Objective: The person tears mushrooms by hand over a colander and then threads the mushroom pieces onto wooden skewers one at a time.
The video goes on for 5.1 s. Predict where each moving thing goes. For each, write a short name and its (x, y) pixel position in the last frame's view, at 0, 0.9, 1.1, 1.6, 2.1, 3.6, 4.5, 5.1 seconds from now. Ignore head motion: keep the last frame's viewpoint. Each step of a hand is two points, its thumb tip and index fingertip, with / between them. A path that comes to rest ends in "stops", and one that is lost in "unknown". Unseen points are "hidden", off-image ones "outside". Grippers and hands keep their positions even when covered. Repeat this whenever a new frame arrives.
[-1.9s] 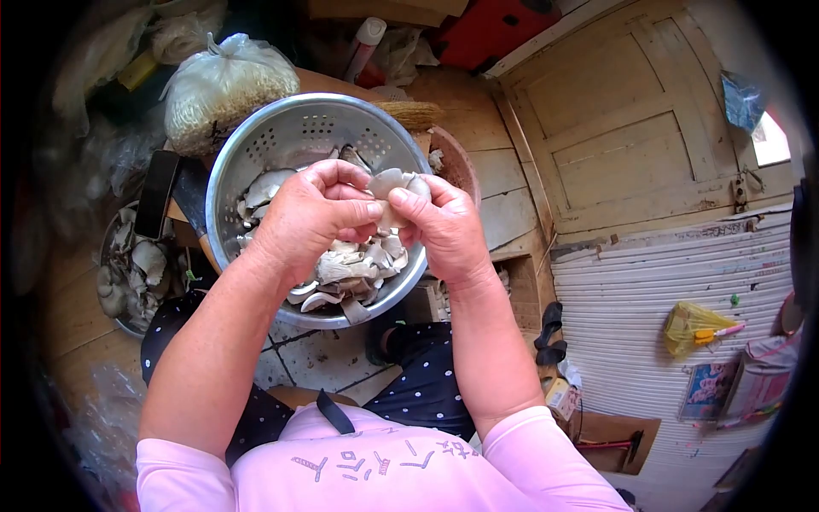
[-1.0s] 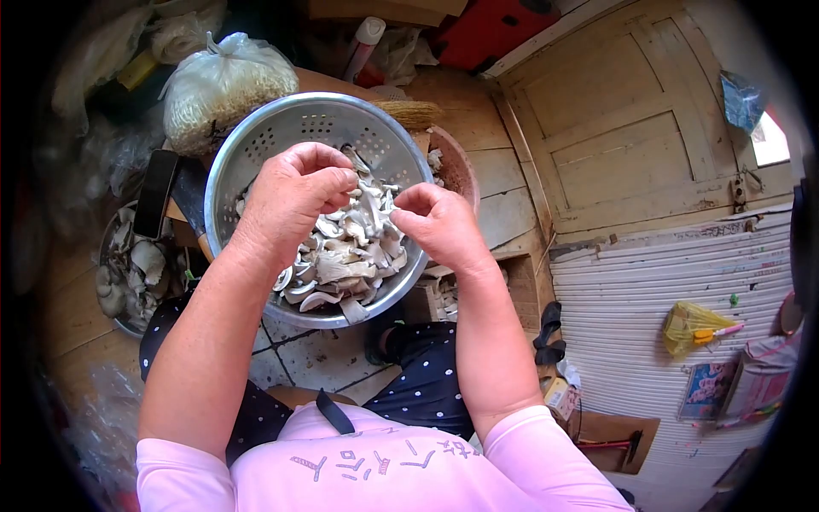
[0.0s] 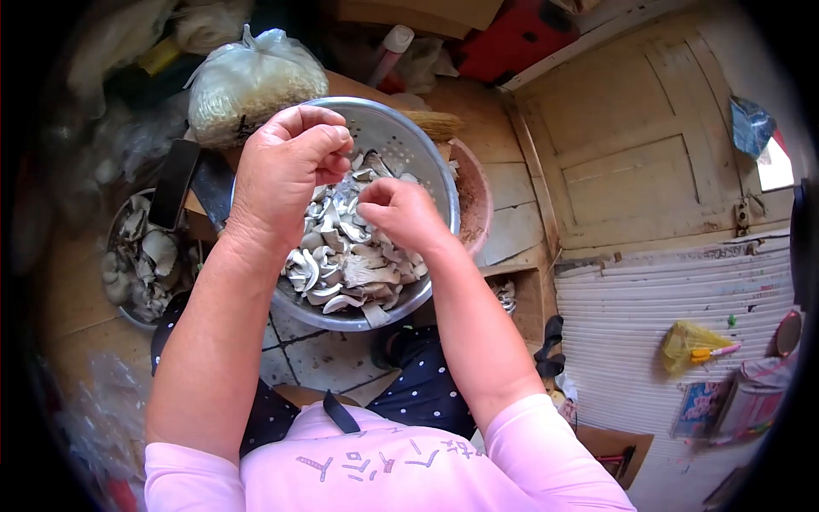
large grey oyster mushroom: hidden hidden hidden hidden (404, 154) (404, 227) (409, 234) (418, 232)
left hand: (339, 127)/(342, 124) (309, 127)/(311, 119) (310, 124)/(312, 120) (340, 234)/(347, 206) (395, 168)/(392, 141) (432, 233)/(419, 208) (431, 256)/(418, 204) (435, 235)/(423, 205)
right hand: (362, 210)/(367, 202) (323, 196)/(316, 181) (326, 183)/(322, 173) (378, 231)/(379, 215) (441, 200)/(442, 172) (441, 208)/(431, 214) (421, 226)/(415, 221) (443, 212)/(432, 213)

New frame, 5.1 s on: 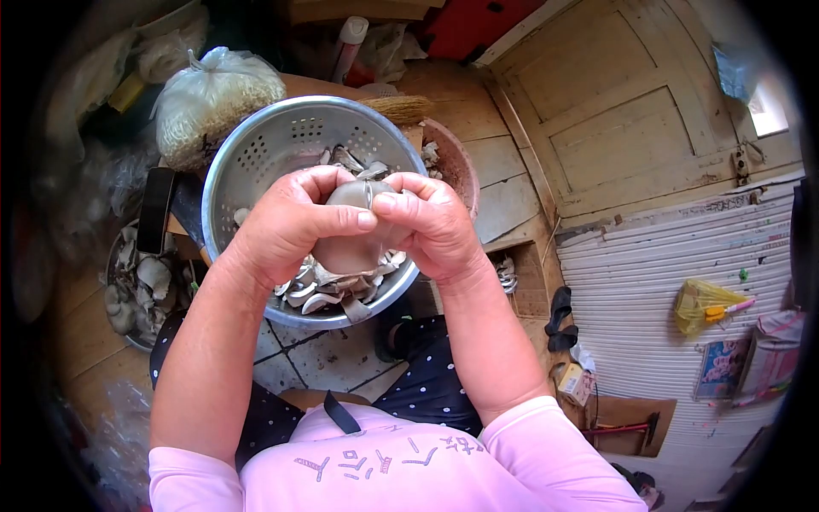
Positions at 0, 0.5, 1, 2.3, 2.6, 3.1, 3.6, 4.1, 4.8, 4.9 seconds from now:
large grey oyster mushroom: (354, 220) (330, 182) (353, 202) (351, 200) (358, 201) (359, 204) (332, 181) (370, 197) (395, 177) (396, 176)
left hand: (374, 221)/(366, 191) (347, 196)/(334, 166) (379, 227)/(366, 196) (365, 224)/(356, 197) (370, 230)/(359, 206) (370, 238)/(366, 205) (344, 194)/(340, 179) (368, 223)/(352, 206) (351, 199)/(341, 192) (354, 190)/(346, 182)
right hand: (384, 196)/(377, 198) (420, 173)/(417, 179) (378, 204)/(372, 194) (386, 190)/(375, 187) (367, 205)/(359, 200) (377, 206)/(357, 201) (442, 155)/(434, 162) (372, 203)/(356, 193) (393, 180)/(385, 172) (387, 178)/(383, 170)

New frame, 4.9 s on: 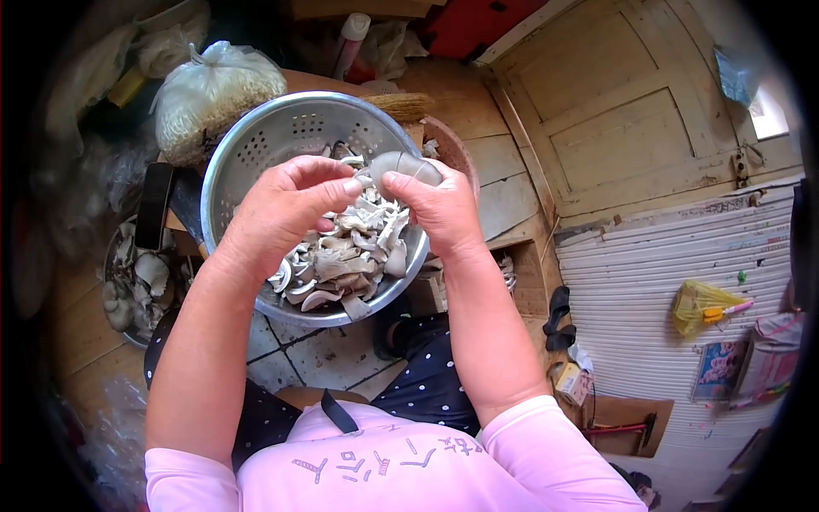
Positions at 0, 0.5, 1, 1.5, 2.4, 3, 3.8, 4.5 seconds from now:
pale oyster mushroom: hidden hidden hidden hidden (320, 199) (378, 190) (368, 195) (362, 194)
left hand: (358, 186)/(349, 177) (268, 118)/(277, 118) (226, 121)/(236, 122) (205, 128)/(216, 128) (326, 216)/(320, 192) (397, 197)/(385, 182) (380, 200)/(375, 186) (388, 212)/(372, 191)
right hand: (390, 174)/(386, 166) (362, 195)/(369, 181) (289, 195)/(293, 179) (273, 198)/(280, 173) (343, 181)/(332, 176) (399, 183)/(392, 186) (391, 182)/(381, 191) (385, 180)/(369, 189)

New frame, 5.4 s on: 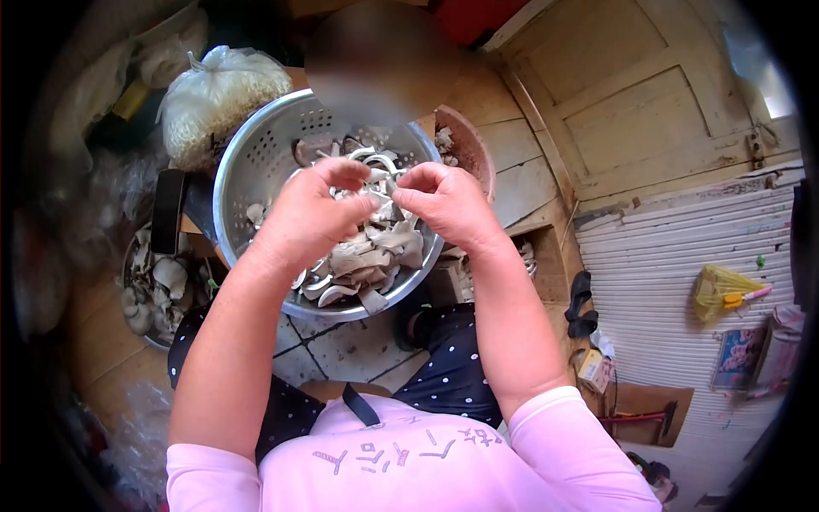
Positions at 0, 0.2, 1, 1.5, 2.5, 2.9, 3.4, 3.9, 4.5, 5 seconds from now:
grey-brown oyster mushroom: hidden hidden hidden (293, 132) (388, 179) (382, 187) (344, 153) (379, 190) (386, 181) (354, 157)
left hand: (376, 203)/(368, 178) (339, 158)/(336, 148) (262, 144)/(263, 134) (259, 141)/(264, 144) (400, 198)/(393, 176) (392, 194)/(388, 173) (356, 158)/(350, 143) (385, 210)/(374, 187) (381, 188)/(375, 172) (356, 161)/(352, 158)
right hand: (396, 194)/(401, 187) (381, 199)/(388, 183) (277, 211)/(278, 200) (304, 133)/(310, 124) (408, 177)/(400, 178) (414, 175)/(403, 175) (437, 154)/(434, 148) (389, 188)/(379, 183) (408, 172)/(392, 162) (437, 151)/(427, 143)

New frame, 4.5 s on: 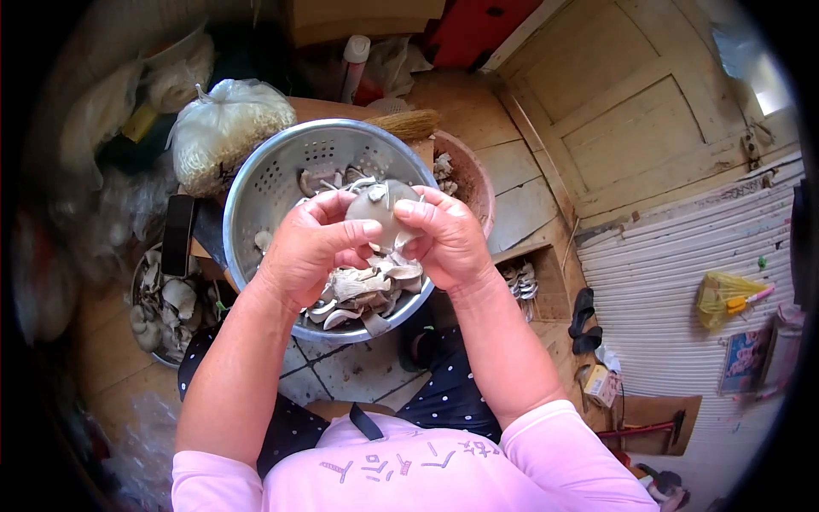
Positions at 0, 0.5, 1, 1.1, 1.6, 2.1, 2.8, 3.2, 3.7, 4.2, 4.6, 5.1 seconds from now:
grey-brown oyster mushroom: (383, 214) (354, 192) (390, 234) (392, 233) (410, 224) hidden hidden hidden hidden hidden hidden hidden
left hand: (377, 222)/(373, 206) (354, 197)/(351, 193) (375, 238)/(375, 225) (376, 237)/(376, 221) (329, 200)/(329, 197) (340, 260)/(337, 248) (310, 314)/(305, 289) (328, 317)/(324, 297) (367, 399)/(364, 383) (373, 439)/(375, 418) (354, 436)/(359, 421) (348, 442)/(356, 430)
right hand: (402, 206)/(388, 196) (429, 185)/(421, 176) (387, 224)/(372, 212) (391, 224)/(370, 209) (400, 213)/(395, 203) (386, 261)/(387, 239) (380, 245)/(375, 238) (384, 265)/(375, 252) (390, 270)/(384, 250) (339, 373)/(333, 372) (311, 388)/(310, 382) (308, 393)/(305, 386)

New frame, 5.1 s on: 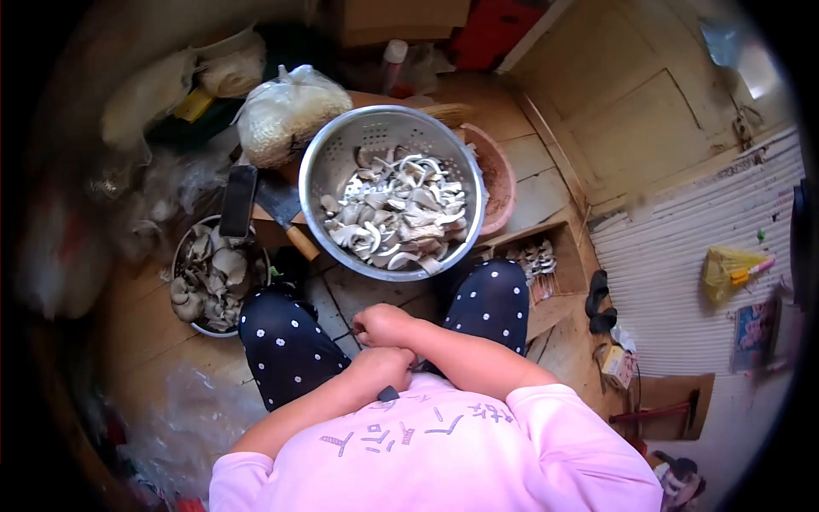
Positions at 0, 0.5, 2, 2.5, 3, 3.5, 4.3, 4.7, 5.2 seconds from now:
bunch of wooden skewers: hidden hidden hidden hidden hidden hidden (529, 181) (490, 196) (426, 225)
left hand: (406, 376)/(412, 367) (424, 367)/(429, 350) (361, 311)/(358, 291) (352, 316)/(349, 296) (349, 317)/(344, 296) unknown
right hand: (365, 337)/(361, 333) (387, 332)/(381, 327) (457, 207)/(453, 208) (454, 211)/(452, 210) (461, 212)/(453, 211) (473, 222)/(466, 220) (531, 229)/(524, 237) (514, 266)/(499, 246) (479, 278)/(460, 276)

